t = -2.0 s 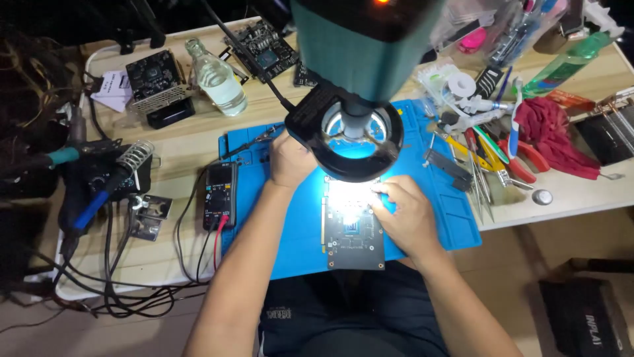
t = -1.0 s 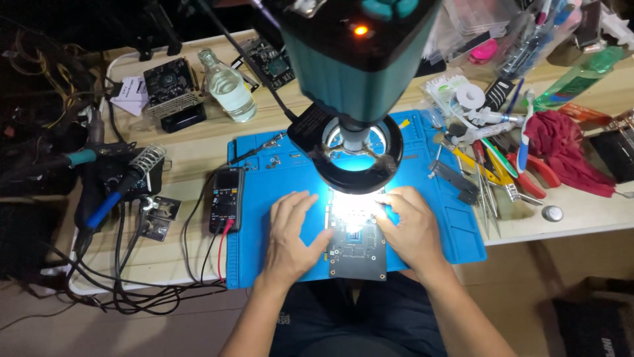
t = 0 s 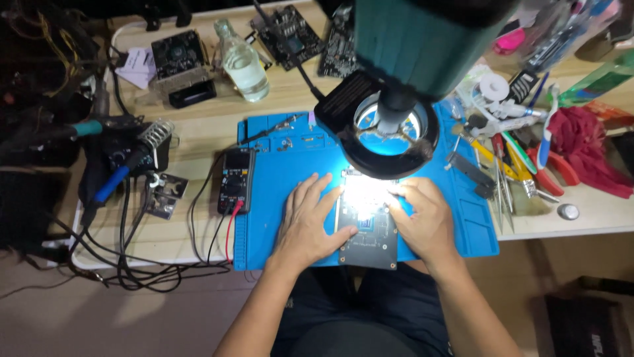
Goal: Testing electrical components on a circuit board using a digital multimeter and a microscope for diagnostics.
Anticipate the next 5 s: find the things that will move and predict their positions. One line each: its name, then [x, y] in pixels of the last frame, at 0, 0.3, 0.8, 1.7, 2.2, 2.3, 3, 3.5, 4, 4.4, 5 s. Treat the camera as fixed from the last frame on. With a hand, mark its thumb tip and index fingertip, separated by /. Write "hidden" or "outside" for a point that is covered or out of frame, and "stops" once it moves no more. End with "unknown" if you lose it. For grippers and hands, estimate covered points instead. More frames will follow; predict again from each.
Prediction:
black digital multimeter: [235, 180] [235, 180] [235, 180] [235, 180] [235, 180] [235, 180] [235, 180] [235, 180] [235, 180] [233, 181] [273, 255]
left hand: [355, 233]/[340, 192] [353, 228]/[340, 191] [350, 226]/[343, 198] [347, 226]/[343, 203] [346, 226]/[344, 204] [347, 227]/[345, 204] [349, 233]/[345, 203] [349, 232]/[345, 202] [332, 219]/[332, 198] [254, 188]/[211, 163] [281, 281]/[274, 241]
right hand: [389, 198]/[391, 192] [387, 199]/[390, 193] [384, 200]/[388, 196] [383, 203]/[386, 200] [384, 200]/[386, 195] [383, 200]/[385, 193] [387, 198]/[390, 196] [387, 198]/[389, 196] [388, 196]/[387, 187] [385, 195]/[388, 187] [309, 341]/[305, 312]

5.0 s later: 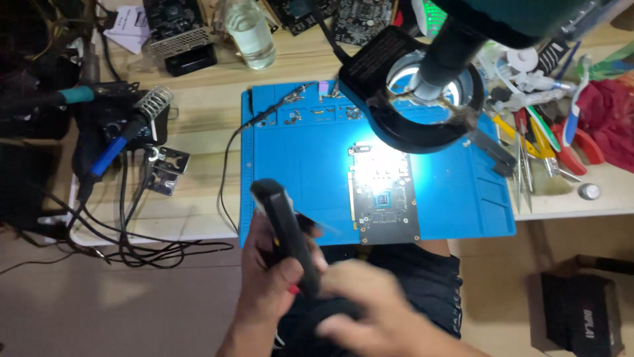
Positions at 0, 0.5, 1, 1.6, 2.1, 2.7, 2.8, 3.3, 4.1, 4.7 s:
black digital multimeter: [285, 236] [148, 289] [180, 247] [281, 187] [281, 187] [278, 195] [267, 199] [181, 330] [136, 238] [285, 163]
black test probe: [269, 110] [269, 110] [269, 110] [301, 132] [292, 139] [292, 151] hidden hidden hidden hidden
red test probe: hidden hidden hidden hidden hidden hidden hidden hidden [520, 302] [514, 351]
left hand: [299, 265]/[288, 222] [148, 305]/[136, 240] [181, 253]/[184, 244] [307, 193]/[267, 167] [302, 191]/[263, 164] [300, 198]/[267, 174] [294, 202]/[255, 182] outside/[150, 305] [166, 241]/[151, 197] [273, 159]/[279, 138]
right hand: [328, 326]/[320, 295] [327, 324]/[328, 319] [329, 332]/[320, 287] [305, 115]/[304, 111] [297, 134]/[298, 125] [296, 154]/[286, 141] [286, 177]/[271, 166] outside/[229, 329] [583, 350]/[577, 321] [535, 356]/[498, 306]

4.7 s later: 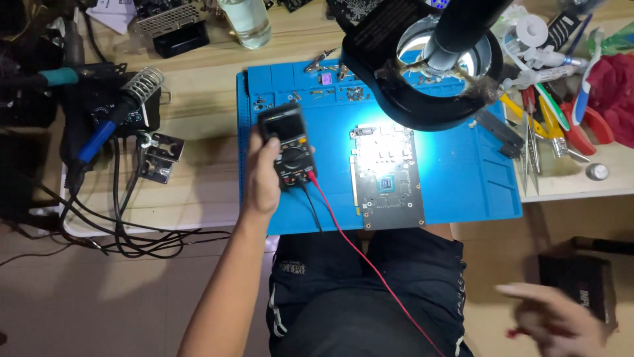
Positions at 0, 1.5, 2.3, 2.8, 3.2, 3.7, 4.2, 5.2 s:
black digital multimeter: [288, 147] [291, 139] [293, 143] [291, 143] [289, 136] [293, 133] [291, 127] [284, 113]
black test probe: hidden hidden [475, 291] hidden hidden hidden [439, 260] [432, 251]
red test probe: [521, 331] hidden [470, 314] hidden hidden hidden [453, 329] [451, 314]
left hand: [276, 143]/[281, 121] [282, 141]/[283, 111] [301, 151]/[291, 116] [309, 141]/[294, 115] [312, 135]/[291, 110] [303, 146]/[273, 107] [287, 129]/[274, 102] [283, 114]/[273, 93]
right hand: [543, 337]/[505, 288] [299, 162]/[309, 163] [486, 284]/[469, 276] [467, 287]/[466, 296] unknown

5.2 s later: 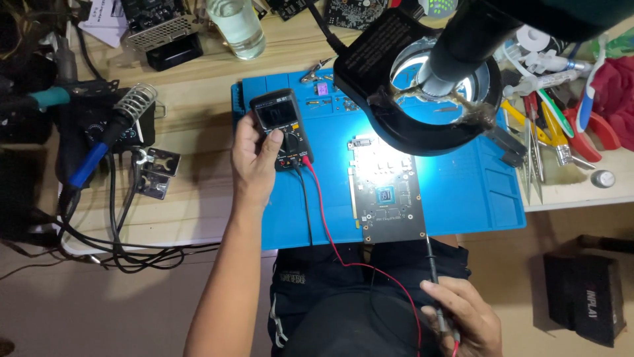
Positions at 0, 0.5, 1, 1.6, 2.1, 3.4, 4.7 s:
black test probe: [434, 273] [430, 265] [331, 213] [351, 156] [354, 158] [353, 167] [355, 170]
red test probe: [455, 338] [463, 345] [449, 251] [436, 158] [414, 162] stops
left hand: [278, 133]/[268, 110] [310, 208]/[300, 190] [352, 203]/[359, 188] [360, 154]/[363, 141] [359, 161]/[365, 143] [362, 167]/[367, 153] [363, 169]/[367, 158]
right hand: [434, 312]/[426, 287] [443, 315]/[425, 290] [451, 349]/[424, 298] [406, 151]/[403, 147] [390, 154]/[399, 149] [406, 163]/[412, 163] [407, 161]/[411, 162]

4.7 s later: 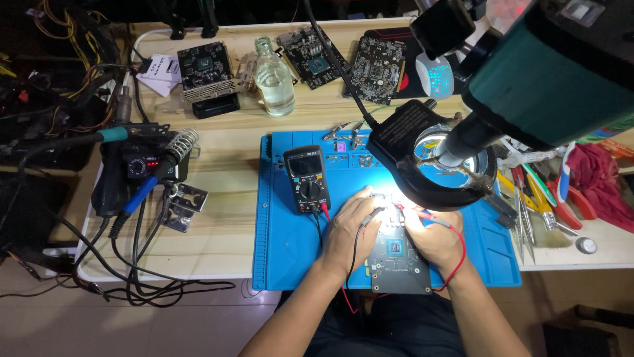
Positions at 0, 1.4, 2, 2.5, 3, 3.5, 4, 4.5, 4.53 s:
black test probe: [371, 216] [374, 217] [373, 217] [372, 216] [372, 215] [368, 210] [368, 205] stops

